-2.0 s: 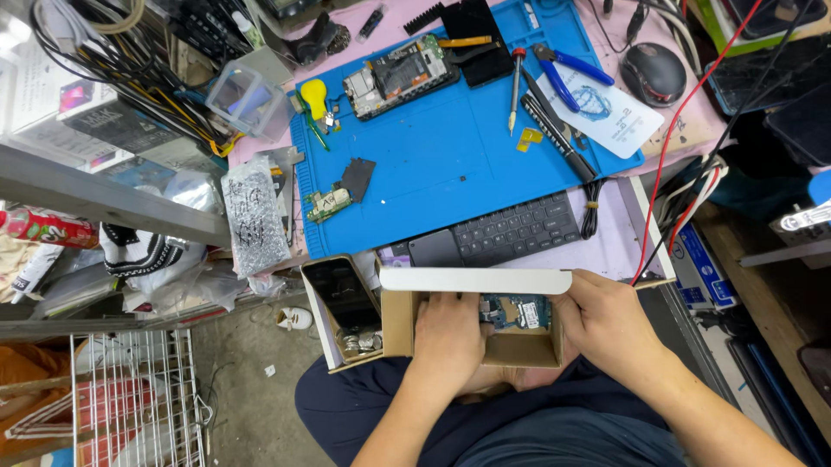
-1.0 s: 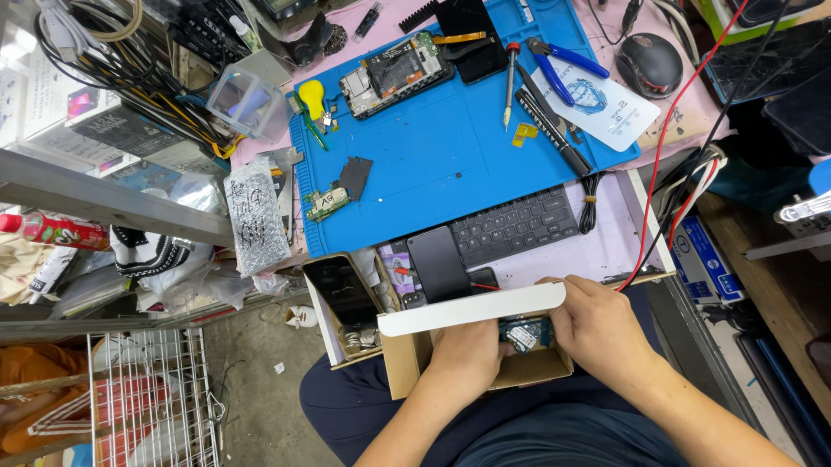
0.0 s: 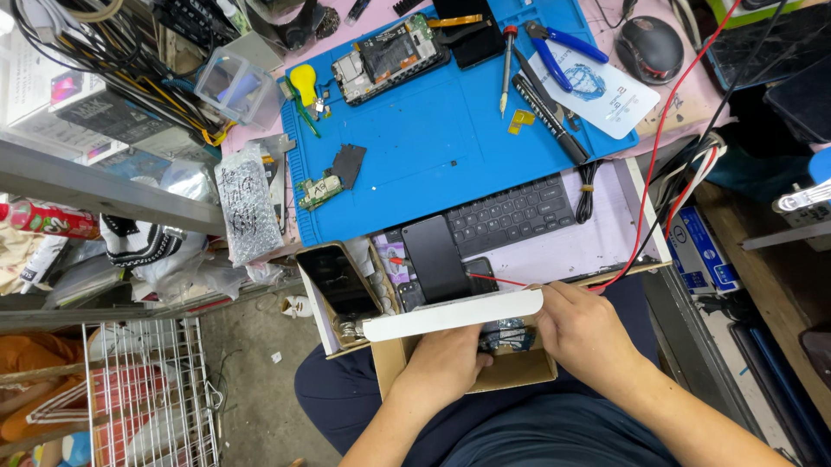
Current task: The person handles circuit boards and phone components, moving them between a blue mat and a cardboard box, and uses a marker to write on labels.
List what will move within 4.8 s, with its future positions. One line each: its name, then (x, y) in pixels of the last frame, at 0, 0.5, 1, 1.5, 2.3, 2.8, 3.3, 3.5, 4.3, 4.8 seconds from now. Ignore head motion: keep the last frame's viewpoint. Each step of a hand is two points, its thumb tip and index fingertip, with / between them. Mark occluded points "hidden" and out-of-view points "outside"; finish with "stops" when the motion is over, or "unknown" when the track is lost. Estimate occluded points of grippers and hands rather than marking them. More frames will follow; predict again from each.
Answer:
small cardboard box with white lid: (461, 344) (461, 343) (464, 343) (486, 368) (464, 333) hidden hidden hidden hidden hidden
blue phone motherboard with black chips: (506, 337) (511, 343) (507, 356) (397, 151) (419, 138) (410, 135) (417, 133) (416, 123) (419, 119) (432, 124)
phone motherboard with silver shields: hidden hidden hidden (396, 171) (413, 150) (392, 156) (398, 154) (403, 144) stops
circuit board with long thin arm: hidden hidden hidden (365, 126) (381, 127) (323, 113) (330, 119) (323, 106) (324, 48) (324, 48)
left hand: (491, 364)/(494, 312) (491, 370)/(489, 323) (488, 375)/(485, 359) (405, 162)/(382, 114) (422, 171)/(383, 107) (379, 146)/(317, 98) (382, 151)/(359, 114) (393, 149)/(370, 109) (404, 121)/(402, 92) (405, 125)/(391, 96)
right hand: (541, 308)/(532, 294) (534, 306)/(528, 292) (529, 310)/(528, 302) (565, 351)/(539, 332) (531, 228)/(504, 208) (428, 146)/(421, 102) (436, 155)/(416, 106) (439, 147)/(420, 96) (444, 151)/(427, 68) (454, 155)/(445, 91)

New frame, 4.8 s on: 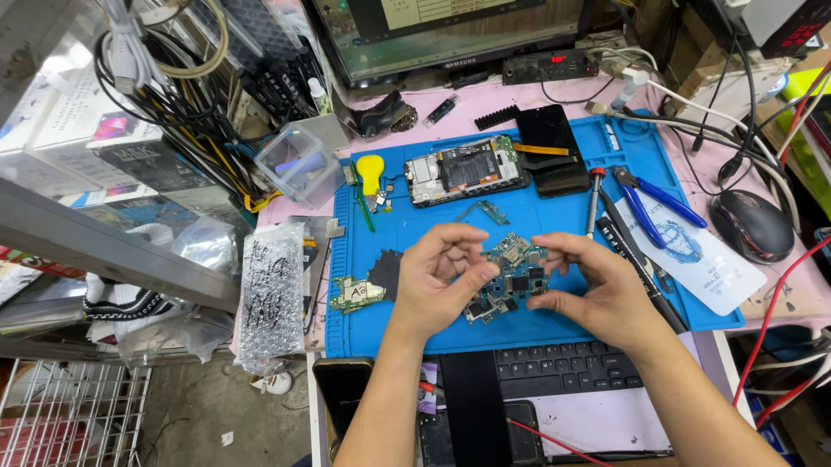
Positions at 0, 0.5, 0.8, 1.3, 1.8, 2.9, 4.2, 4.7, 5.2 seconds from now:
blue phone motherboard with black chips: (519, 275) (521, 279) (522, 280) (522, 282) (522, 283) (522, 284) (523, 284) (521, 280) (517, 258)
left hand: (492, 272)/(483, 238) (494, 283)/(491, 248) (493, 288)/(490, 252) (496, 291)/(491, 258) (493, 288)/(488, 251) (495, 292)/(489, 253) (498, 295)/(490, 261) (502, 295)/(489, 252) (517, 292)/(502, 225)
right hand: (533, 308)/(536, 241) (536, 316)/(545, 249) (539, 318)/(546, 251) (541, 319)/(545, 256) (545, 322)/(547, 249) (546, 325)/(545, 250) (544, 321)/(544, 253) (542, 315)/(542, 246) (538, 291)/(544, 224)

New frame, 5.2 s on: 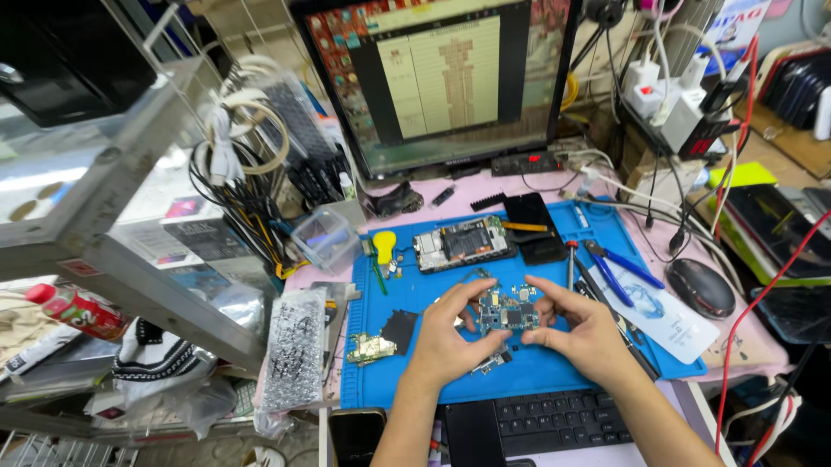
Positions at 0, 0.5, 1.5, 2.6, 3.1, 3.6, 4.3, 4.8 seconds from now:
blue phone motherboard with black chips: (508, 311) (501, 307) (506, 312) (507, 309) (488, 296) (474, 287) (506, 307) (502, 304)
black computer mouse: (700, 287) (700, 287) (686, 271) (688, 277) (687, 278) (685, 279) (687, 280) (692, 281)
left hand: (509, 339)/(494, 281) (505, 335)/(486, 284) (510, 341)/(491, 288) (511, 338)/(493, 287) (494, 316)/(474, 268) (470, 307)/(470, 266) (508, 331)/(489, 282) (508, 330)/(486, 281)
right hand: (527, 342)/(528, 285) (612, 307)/(617, 273) (671, 280)/(690, 246) (669, 279)/(694, 254) (667, 281)/(691, 260) (665, 281)/(687, 258) (667, 282)/(690, 262) (670, 286)/(699, 269)

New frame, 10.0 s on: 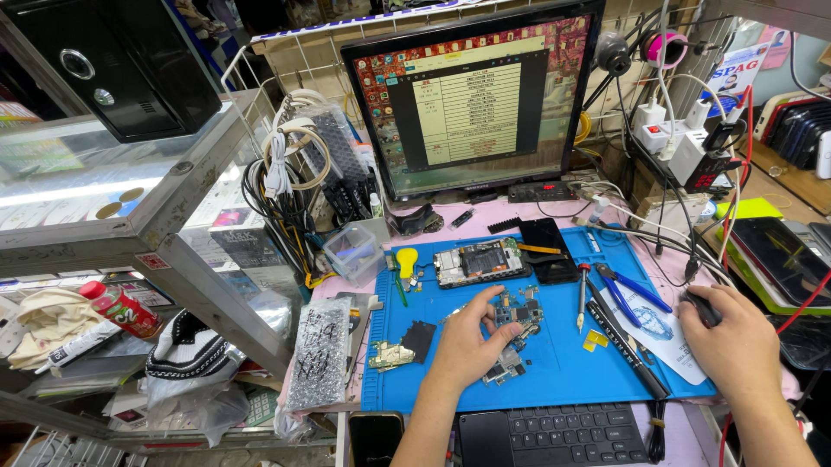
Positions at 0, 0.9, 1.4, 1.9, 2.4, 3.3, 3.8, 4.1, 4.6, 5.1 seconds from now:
right hand: (682, 307)/(693, 296) (682, 307)/(692, 296) (682, 308)/(692, 297) (681, 308)/(693, 294) (679, 307)/(697, 290) (680, 309)/(706, 284) (680, 310)/(702, 294) (682, 309)/(691, 297) (678, 308)/(698, 287) (681, 312)/(701, 294)

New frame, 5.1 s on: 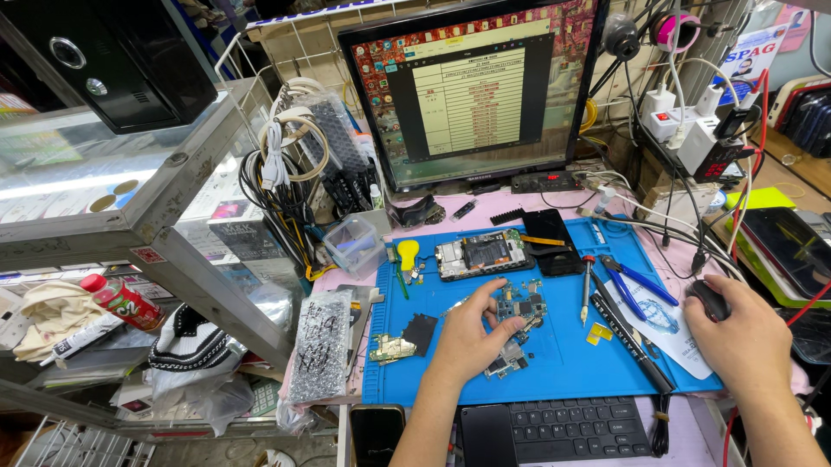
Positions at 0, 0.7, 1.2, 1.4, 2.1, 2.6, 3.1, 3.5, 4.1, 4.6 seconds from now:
right hand: (689, 302)/(711, 284) (691, 304)/(709, 288) (692, 304)/(702, 290) (692, 304)/(702, 290) (691, 304)/(709, 288) (691, 306)/(724, 301) stops

